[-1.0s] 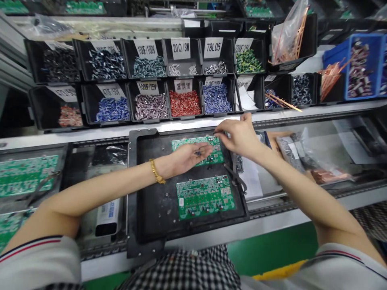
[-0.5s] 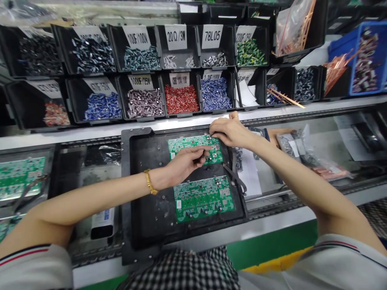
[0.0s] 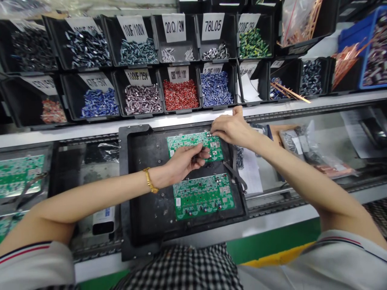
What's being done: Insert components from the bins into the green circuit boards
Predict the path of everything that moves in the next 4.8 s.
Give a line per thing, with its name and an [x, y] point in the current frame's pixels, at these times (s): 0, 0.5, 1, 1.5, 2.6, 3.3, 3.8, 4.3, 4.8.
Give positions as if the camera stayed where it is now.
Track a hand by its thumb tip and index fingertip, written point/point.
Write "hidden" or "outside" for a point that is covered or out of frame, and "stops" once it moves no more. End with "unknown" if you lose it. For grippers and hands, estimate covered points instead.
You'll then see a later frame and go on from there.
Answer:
handful of small black components: [200, 155] [214, 174] [215, 195] [211, 184] [208, 185] hidden hidden hidden hidden
handful of dark capacitors: hidden hidden hidden hidden hidden hidden [81, 41] [153, 98] [193, 148]
left hand: [202, 145]/[208, 152] [215, 166]/[221, 172] [222, 198]/[225, 196] [210, 182]/[215, 186] [211, 177]/[212, 189] [106, 58]/[99, 52] [77, 23]/[84, 32] [159, 82]/[164, 84] [197, 138]/[200, 147]
right hand: [215, 131]/[213, 136] [228, 167]/[223, 167] [229, 175]/[223, 181] [220, 182]/[217, 183] [221, 174]/[225, 178] [217, 130]/[216, 133] [216, 129]/[215, 131] [215, 130]/[215, 134] [212, 129]/[214, 133]

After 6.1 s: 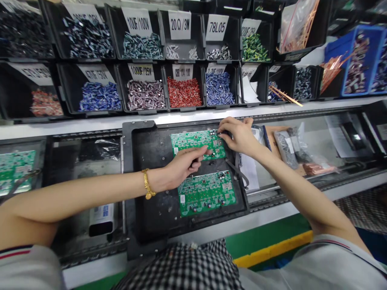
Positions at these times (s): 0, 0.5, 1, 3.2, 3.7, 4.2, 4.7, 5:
handful of dark capacitors: [197, 159] [202, 157] [209, 178] hidden hidden hidden hidden hidden
few teal capacitors: hidden hidden hidden [125, 26] [205, 148] [207, 151] [207, 152] [204, 153]
left hand: [208, 149]/[211, 155] [207, 149]/[212, 155] [215, 170]/[219, 179] [109, 28]/[149, 28] [210, 142]/[207, 151] [212, 146]/[215, 150] [210, 147]/[214, 151] [209, 146]/[213, 154]
right hand: [222, 135]/[218, 134] [219, 133]/[218, 134] [225, 173]/[222, 173] [183, 206]/[185, 209] [213, 148]/[210, 146] [225, 132]/[221, 135] [224, 132]/[221, 135] [223, 135]/[223, 138]

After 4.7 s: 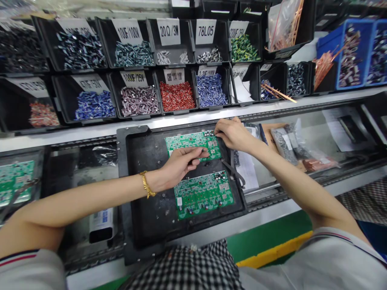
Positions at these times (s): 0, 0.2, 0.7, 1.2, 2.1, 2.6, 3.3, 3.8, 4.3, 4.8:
black tray with two green circuit boards: [17, 195] [17, 195] [17, 195] [22, 219] [149, 189] [183, 184] stops
handful of small red capacitors: hidden hidden hidden hidden hidden hidden hidden [176, 81] [201, 138] [198, 142]
right hand: [218, 133]/[216, 136] [216, 136]/[217, 139] [232, 177]/[231, 179] [232, 177]/[229, 179] [196, 191]/[187, 174] [224, 178]/[208, 162] [224, 169]/[216, 160] [224, 166]/[217, 162] [218, 128]/[211, 126] [204, 139]/[201, 138]

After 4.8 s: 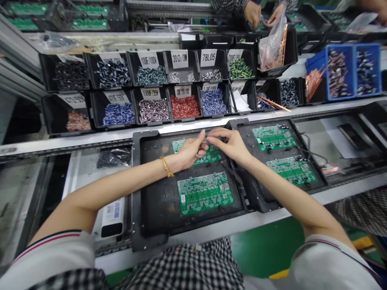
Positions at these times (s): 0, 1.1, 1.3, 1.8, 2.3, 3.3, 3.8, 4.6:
handful of small red capacitors: [203, 143] [198, 159] [197, 159] [202, 160] [200, 171] [185, 175] [187, 176] [179, 173]
left hand: [208, 128]/[207, 145] [204, 153]/[207, 159] [202, 154]/[206, 156] [204, 156]/[206, 162] [203, 168]/[207, 168] [188, 168]/[195, 170] [188, 171]/[196, 170] [184, 164]/[184, 173]
right hand: [208, 139]/[205, 139] [211, 132]/[213, 136] [211, 133]/[213, 137] [205, 157]/[207, 159] [213, 155]/[210, 160] [200, 160]/[198, 162] [200, 159]/[199, 161] [182, 170]/[181, 171]

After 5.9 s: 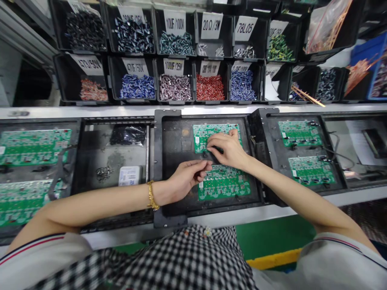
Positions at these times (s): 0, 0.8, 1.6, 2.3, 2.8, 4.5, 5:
handful of small red capacitors: [204, 168] [225, 182] [228, 208] [230, 207] [217, 195] hidden hidden
left hand: [208, 163]/[213, 166] [232, 178]/[233, 186] [233, 202]/[239, 208] [233, 198]/[235, 210] [217, 189]/[224, 192] unknown
right hand: [210, 148]/[208, 150] [234, 179]/[233, 180] [245, 192]/[243, 194] [239, 206]/[238, 204] [233, 193]/[228, 196] [228, 189]/[226, 191] [217, 196]/[213, 199]

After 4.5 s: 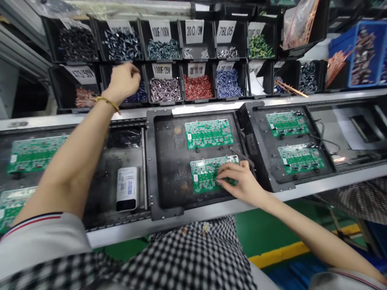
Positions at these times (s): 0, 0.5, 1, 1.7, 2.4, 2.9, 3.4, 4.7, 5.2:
handful of blue capacitors: hidden [114, 71] [139, 77] [191, 164] [191, 159] [198, 162] [199, 159] [203, 160] [198, 182]
right hand: [219, 179]/[218, 182] [211, 187]/[207, 190] [209, 188]/[207, 191] [209, 146]/[209, 148] [200, 140]/[201, 143] [212, 139]/[211, 142] [213, 137]/[212, 141] [227, 137]/[224, 140] [214, 172]/[214, 173]

